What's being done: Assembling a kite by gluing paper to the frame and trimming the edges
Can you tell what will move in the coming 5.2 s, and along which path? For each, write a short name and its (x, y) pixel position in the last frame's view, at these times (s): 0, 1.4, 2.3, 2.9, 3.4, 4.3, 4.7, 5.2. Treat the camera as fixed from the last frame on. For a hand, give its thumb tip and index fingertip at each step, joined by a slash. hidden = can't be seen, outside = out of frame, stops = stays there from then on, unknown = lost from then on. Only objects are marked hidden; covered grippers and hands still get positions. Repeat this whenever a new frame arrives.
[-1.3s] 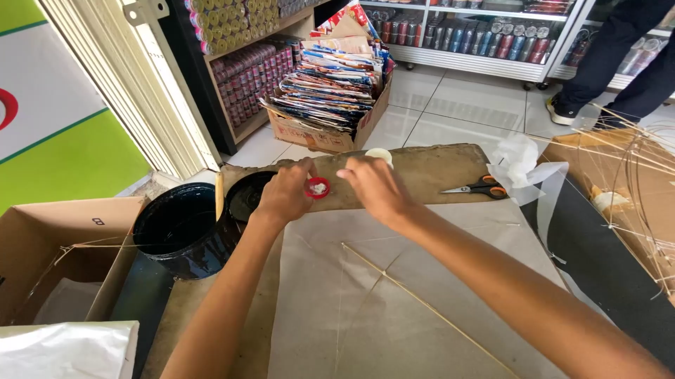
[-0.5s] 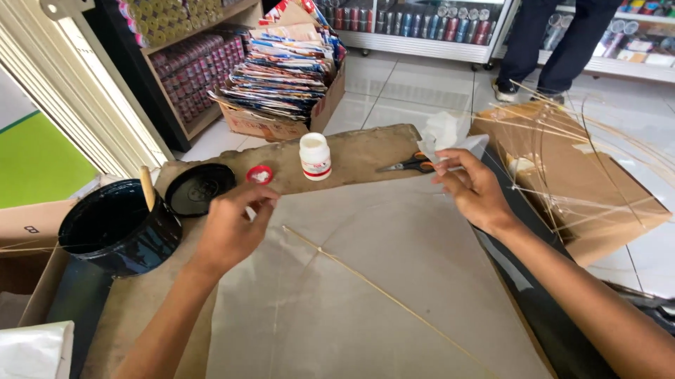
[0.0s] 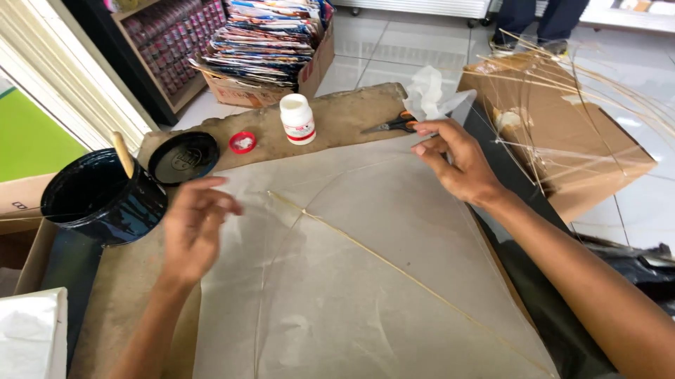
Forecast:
left hand: (219, 203)/(226, 178) (265, 240)/(269, 197) (273, 254)/(286, 208) (274, 259)/(288, 211) (273, 259)/(289, 211) (277, 270)/(290, 211) (278, 267)/(287, 212) (294, 306)/(299, 259)
right hand: (420, 150)/(415, 127) (434, 128)/(426, 109) (437, 128)/(427, 112) (426, 134)/(417, 117) (423, 136)/(415, 119) stops

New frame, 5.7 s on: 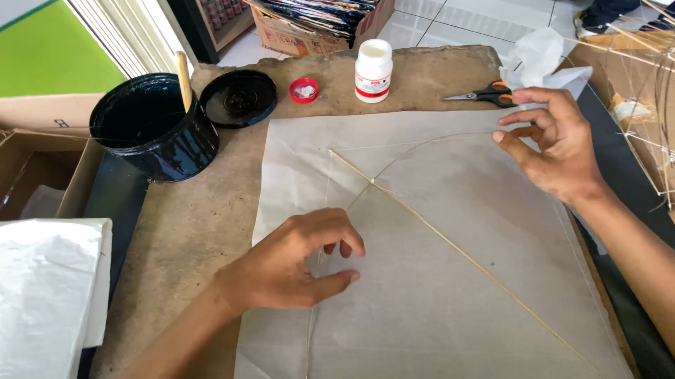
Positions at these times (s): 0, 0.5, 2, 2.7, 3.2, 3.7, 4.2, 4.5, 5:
bamboo kite frame with string: (425, 222) (410, 219) (393, 214) (394, 214) (403, 216) (393, 223) (392, 224) (394, 222) (396, 220)
left hand: (353, 274)/(356, 263) (314, 328)/(314, 310) (296, 328)/(282, 317) (301, 321)/(287, 310) (302, 326)/(293, 311) (307, 327)/(297, 310) stops
right hand: (498, 134)/(515, 98) (427, 204)/(431, 172) outside/(349, 360) outside/(340, 365) outside/(336, 365) outside outside outside outside

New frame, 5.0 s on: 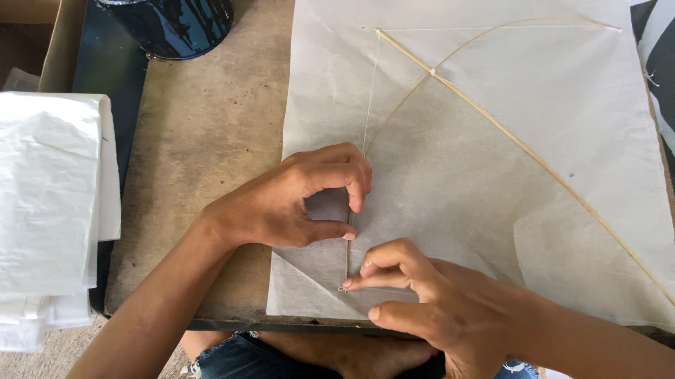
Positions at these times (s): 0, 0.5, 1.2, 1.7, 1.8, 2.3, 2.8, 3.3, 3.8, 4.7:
bamboo kite frame with string: (490, 118) (492, 116) (490, 115) (492, 114) (492, 114) (492, 115) (493, 117) (492, 117) (492, 115) (507, 114)
right hand: (394, 366)/(381, 323) (403, 345)/(378, 318) (400, 345)/(375, 305) (379, 361)/(364, 291) (379, 355)/(361, 288) (394, 311)/(382, 307) (384, 323)/(373, 303) (386, 317)/(374, 317) (380, 328)/(376, 309) (413, 355)/(386, 300)

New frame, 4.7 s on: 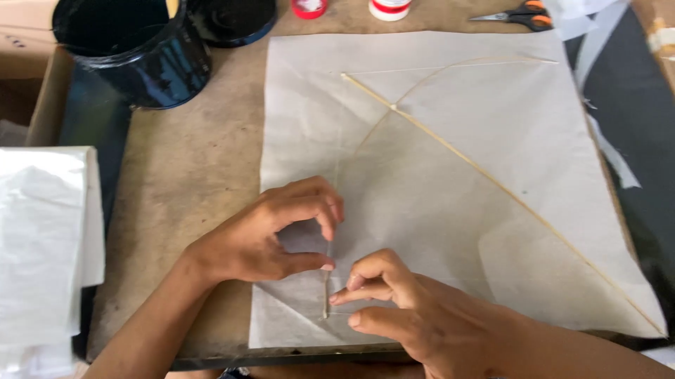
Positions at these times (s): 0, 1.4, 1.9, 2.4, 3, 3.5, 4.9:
bamboo kite frame with string: (448, 147) (448, 160) (443, 166) (442, 167) (442, 161) stops
left hand: (338, 265)/(326, 244) (396, 133)/(440, 121) (391, 135)/(433, 129) (389, 146)/(429, 135) (393, 124)/(418, 105) (409, 122)/(417, 103) (414, 113)/(415, 98)
right hand: (380, 373)/(356, 323) (517, 230)/(513, 152) (511, 226)/(509, 150) (512, 213)/(514, 138) (511, 173)/(521, 121) (515, 157)/(520, 118) (572, 36)/(591, 16)

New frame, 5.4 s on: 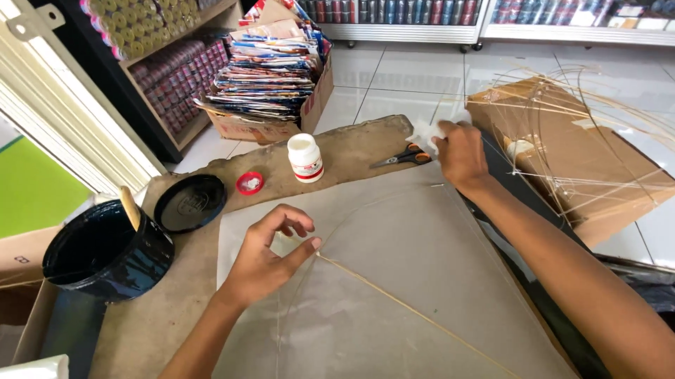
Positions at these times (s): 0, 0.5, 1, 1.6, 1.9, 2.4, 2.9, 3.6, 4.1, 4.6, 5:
crumpled white paper scrap: (428, 135) (425, 139) (435, 146) (432, 173) (411, 183) (420, 186) (418, 181) (414, 174) (427, 182) (443, 181) (440, 168)
left hand: (318, 243)/(312, 227) (337, 218)/(334, 203) (427, 154)/(424, 116) (413, 185)/(415, 177) (403, 198)/(404, 186) (410, 199)/(413, 185) (415, 203)/(413, 183) (407, 204)/(405, 192) (417, 192)/(414, 181) (434, 183)/(434, 170) (426, 170)/(431, 160)
right hand: (438, 139)/(439, 127) (442, 141)/(437, 137) (445, 152)/(430, 149) (425, 187)/(415, 170) (411, 198)/(403, 176) (419, 199)/(420, 201) (418, 191)/(415, 193) (412, 190)/(413, 193) (424, 183)/(415, 164) (434, 175)/(438, 182) (430, 175)/(425, 168)

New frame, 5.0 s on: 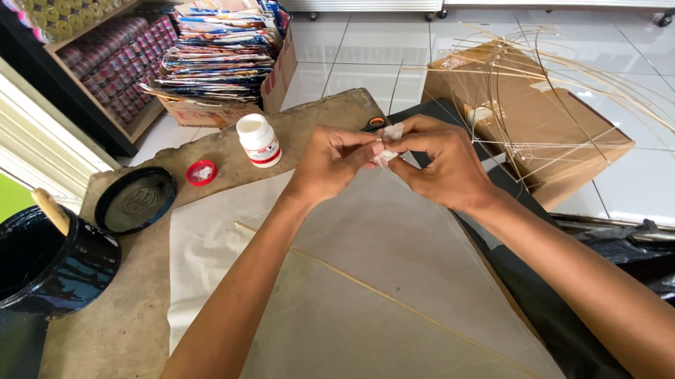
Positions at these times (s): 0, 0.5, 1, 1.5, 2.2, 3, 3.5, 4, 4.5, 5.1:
crumpled white paper scrap: (387, 145) (387, 149) (402, 153) (395, 146) (397, 147) (397, 151) (394, 148) (393, 144) hidden hidden
left hand: (383, 147)/(388, 137) (383, 151)/(381, 137) (399, 164)/(407, 147) (384, 147)/(393, 138) (386, 151)/(392, 136) (387, 149)/(395, 141) (384, 147)/(383, 125) (370, 157)/(381, 138) (300, 205)/(305, 196) (295, 222)/(301, 219)
right hand: (385, 153)/(379, 146) (392, 157)/(386, 152) (397, 161)/(407, 156) (392, 147)/(393, 139) (396, 151)/(402, 145) (402, 152)/(387, 150) (403, 153)/(392, 153) (412, 148)/(399, 151) (421, 157)/(423, 154) (379, 134)/(369, 130)

